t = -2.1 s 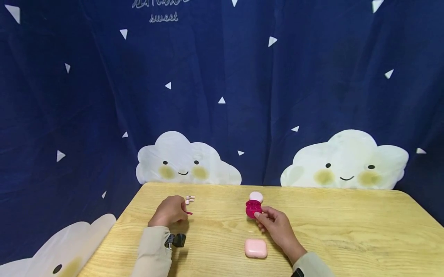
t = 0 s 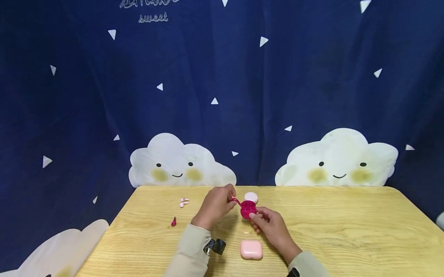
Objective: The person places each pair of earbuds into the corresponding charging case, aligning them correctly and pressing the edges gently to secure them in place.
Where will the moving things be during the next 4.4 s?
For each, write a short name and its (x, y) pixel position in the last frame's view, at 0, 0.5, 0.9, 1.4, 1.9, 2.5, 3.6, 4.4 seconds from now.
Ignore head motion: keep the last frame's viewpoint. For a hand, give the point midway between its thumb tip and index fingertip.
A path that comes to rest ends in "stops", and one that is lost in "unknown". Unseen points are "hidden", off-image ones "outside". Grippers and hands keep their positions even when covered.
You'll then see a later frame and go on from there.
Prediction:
magenta earbud: (237, 201) (240, 203) (241, 204) (242, 205) (244, 207) hidden hidden hidden
left hand: (237, 199) (240, 203) (243, 204) (244, 205) (246, 207) (245, 207) (243, 207) (224, 203)

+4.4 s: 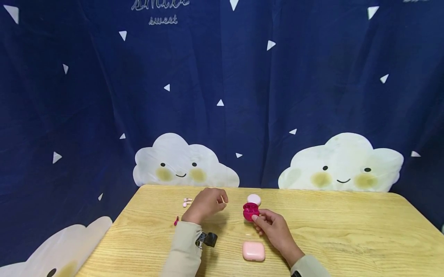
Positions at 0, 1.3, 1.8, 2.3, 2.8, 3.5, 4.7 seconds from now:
magenta earbud: (176, 222) (176, 222) (176, 222) (176, 223) (178, 224) (190, 210) (233, 203)
left hand: (227, 204) (172, 215) (176, 220) (178, 221) (179, 221) (188, 213) (236, 204)

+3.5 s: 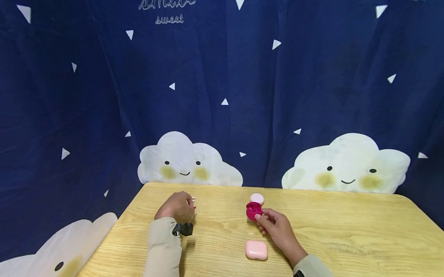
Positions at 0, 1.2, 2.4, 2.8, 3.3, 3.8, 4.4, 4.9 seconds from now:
magenta earbud: (194, 208) (237, 201) (250, 205) hidden hidden hidden hidden hidden
left hand: (192, 211) (240, 203) (255, 207) (256, 208) stops

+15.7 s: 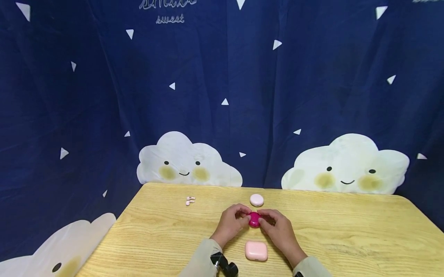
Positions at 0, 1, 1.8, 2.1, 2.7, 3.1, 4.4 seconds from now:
left hand: (253, 214) (248, 200) stops
right hand: (260, 215) (269, 200) (267, 199) (266, 199) (267, 198) (266, 198) (262, 199)

